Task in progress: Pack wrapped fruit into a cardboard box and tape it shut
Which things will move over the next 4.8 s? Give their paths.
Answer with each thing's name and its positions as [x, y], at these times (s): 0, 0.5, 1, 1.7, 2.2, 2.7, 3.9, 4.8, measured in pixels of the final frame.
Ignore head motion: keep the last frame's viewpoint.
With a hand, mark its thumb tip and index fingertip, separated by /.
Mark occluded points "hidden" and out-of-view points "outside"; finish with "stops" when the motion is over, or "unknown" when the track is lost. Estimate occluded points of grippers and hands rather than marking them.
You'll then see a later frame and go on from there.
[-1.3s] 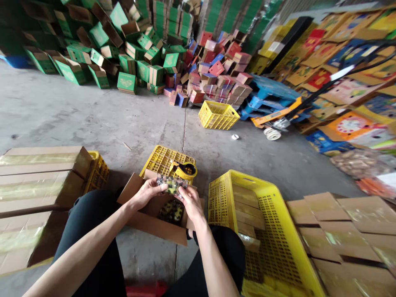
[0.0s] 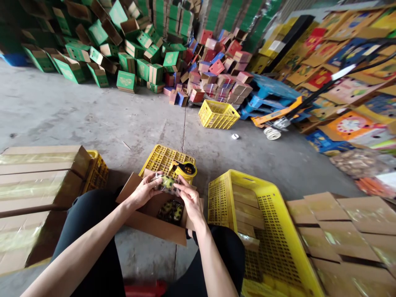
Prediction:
plastic-wrapped green fruit: [168, 182] [171, 184] [171, 185] [169, 187] [167, 184] [173, 180] [172, 189] [171, 190]
left hand: [163, 179]/[162, 172] [167, 186]/[170, 174] [166, 183]/[169, 182] [163, 178]/[164, 184] [162, 174]/[163, 179] [153, 169]/[167, 172] [167, 184]/[170, 184] [165, 180]/[166, 182]
right hand: [179, 189]/[175, 185] [182, 186]/[182, 184] [184, 185]/[183, 184] [182, 186]/[180, 184] [177, 189]/[176, 181] [185, 185]/[182, 183] [183, 185]/[179, 189] [181, 185]/[178, 184]

